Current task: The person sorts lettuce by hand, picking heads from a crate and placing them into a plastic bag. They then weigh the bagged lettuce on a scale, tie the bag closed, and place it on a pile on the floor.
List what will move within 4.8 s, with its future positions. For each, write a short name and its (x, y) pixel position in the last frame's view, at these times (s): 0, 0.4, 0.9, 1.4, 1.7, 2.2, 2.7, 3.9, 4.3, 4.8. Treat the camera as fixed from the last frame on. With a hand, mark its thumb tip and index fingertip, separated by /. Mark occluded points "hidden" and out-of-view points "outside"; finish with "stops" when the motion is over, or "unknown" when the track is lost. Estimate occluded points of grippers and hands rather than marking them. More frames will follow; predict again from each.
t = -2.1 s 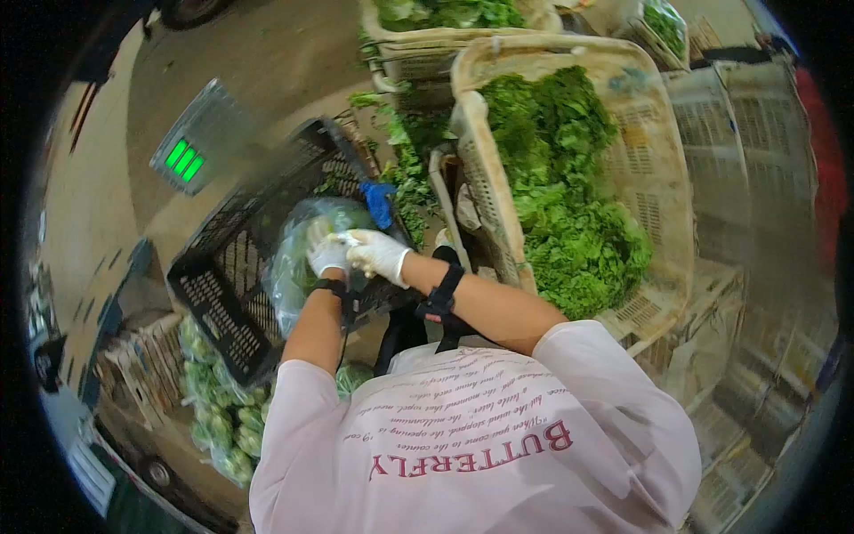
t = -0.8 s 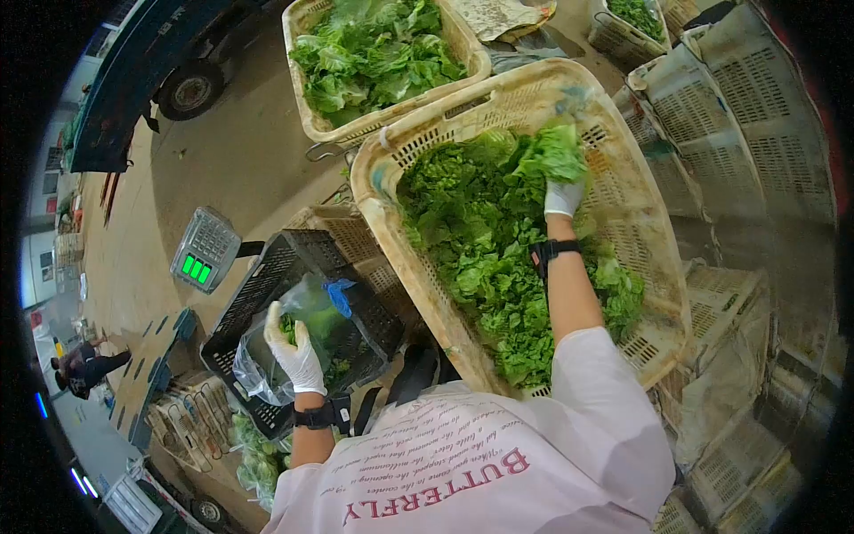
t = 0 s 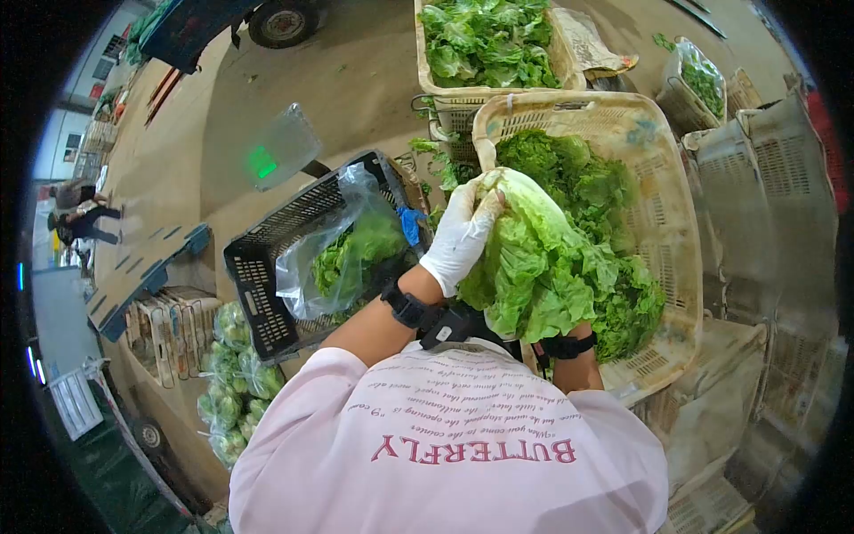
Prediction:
green lettuce head: (536, 254) (592, 278) (606, 266) (573, 259) (500, 232) (467, 255) (432, 260) (399, 270) (402, 281) (339, 272)
left hand: (502, 195)/(495, 174) (486, 180)/(489, 170) (588, 214)/(575, 169) (533, 171)/(537, 161) (471, 178)/(514, 186) (438, 212)/(470, 204) (387, 217)/(401, 194) (331, 232)/(371, 218) (342, 258)/(334, 234) (289, 276)/(296, 273)
right hand: (591, 269)/(585, 246) (614, 275)/(610, 249) (613, 275)/(613, 248) (580, 269)/(606, 232) (553, 290)/(544, 260) (474, 189)/(476, 172) (394, 213)/(412, 194) (479, 22)/(468, 21) (390, 291)/(398, 257) (341, 260)/(325, 267)

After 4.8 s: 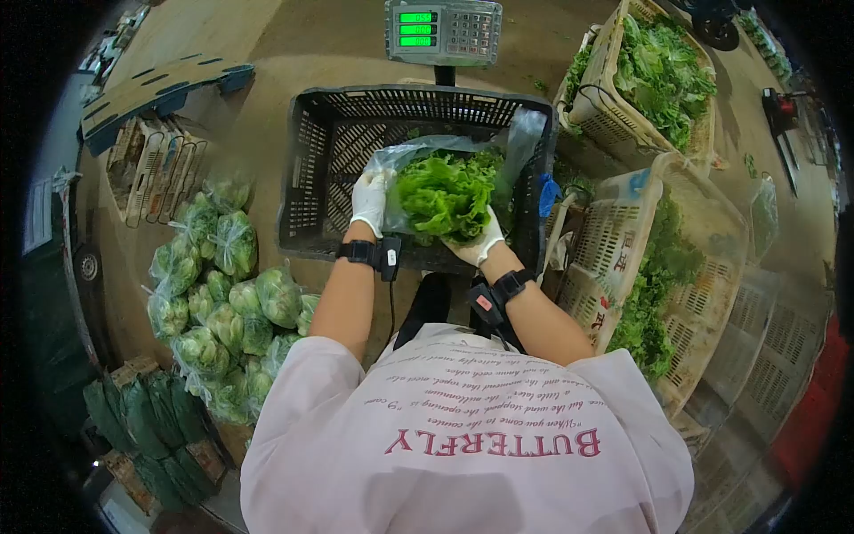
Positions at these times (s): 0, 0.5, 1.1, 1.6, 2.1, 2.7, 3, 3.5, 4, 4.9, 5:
clear plastic bag: (440, 176) (460, 187) (447, 190) (457, 199) (459, 184) (487, 203) stops
green lettuce head: (447, 196) (464, 187) (456, 203) (462, 209) (465, 208) hidden hidden hidden hidden hidden hidden
green lettuce head: hidden hidden hidden hidden hidden (679, 259) (679, 259) (675, 278) (705, 258) (630, 204) (637, 191)
left hand: (388, 168)/(395, 169) (378, 192)/(393, 194) (382, 179)/(430, 171) (392, 185)/(408, 170) (265, 148)/(328, 111) (411, 195)/(423, 184) (367, 203)/(370, 210) (422, 155)/(400, 143) (721, 257)/(717, 212) (666, 179)/(675, 167) (681, 175)/(675, 157)
right hand: (477, 190)/(449, 186) (495, 185)/(475, 182) (469, 200)/(480, 218) (522, 183)/(523, 177) (621, 181)/(620, 138) (621, 251)/(615, 240) (710, 258)/(711, 285) (690, 280)/(681, 295) (710, 298)/(734, 244) (692, 124)/(676, 97) (687, 181)/(651, 135)

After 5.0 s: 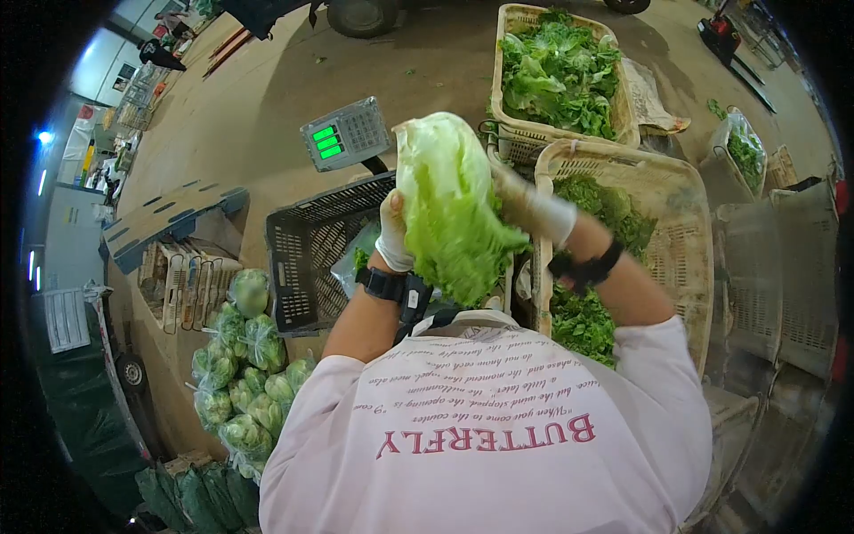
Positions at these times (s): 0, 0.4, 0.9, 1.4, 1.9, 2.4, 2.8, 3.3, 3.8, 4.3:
clear plastic bag: (358, 263) (358, 263) (358, 263) (367, 284) (342, 272) (366, 276) (385, 278) (397, 272) (397, 272) (371, 275)
green lettuce head: (451, 207) (456, 184) (463, 200) (378, 260) (386, 282) (384, 285) (391, 292) (399, 289) (399, 289) (376, 291)
left hand: (399, 188)/(453, 163) (432, 188)/(447, 174) (414, 224)/(398, 184) (331, 289)/(331, 285) (297, 299)/(311, 298) (283, 298)/(301, 281) (312, 309)/(302, 292) (306, 289)/(276, 272) (313, 297)/(277, 283) (319, 306)/(330, 310)
right hand: (498, 170)/(475, 149) (488, 208)/(507, 152) (452, 217)/(462, 180) (367, 280)/(361, 234) (374, 290)/(362, 272) (384, 288)/(366, 253) (455, 295)/(456, 265) (589, 286)/(594, 271) (589, 265)/(595, 251) (399, 282)/(395, 289)

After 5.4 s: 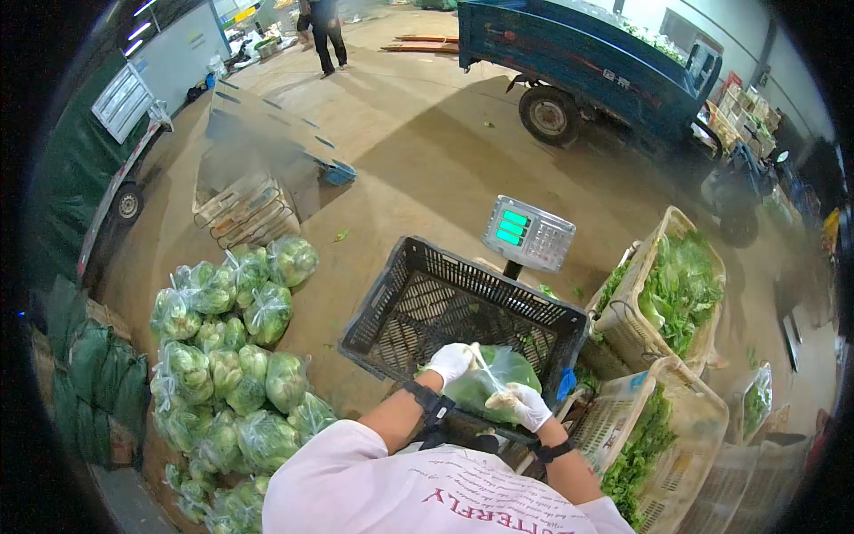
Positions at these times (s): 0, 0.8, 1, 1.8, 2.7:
left hand: (474, 347)/(470, 359) (456, 346)/(459, 353) (439, 337)/(435, 347) (480, 367)/(482, 375) (469, 412)/(464, 413)
right hand: (505, 391)/(500, 402) (543, 371)/(545, 378) (545, 374)/(543, 368) (525, 367)/(521, 369) (538, 354)/(528, 355)

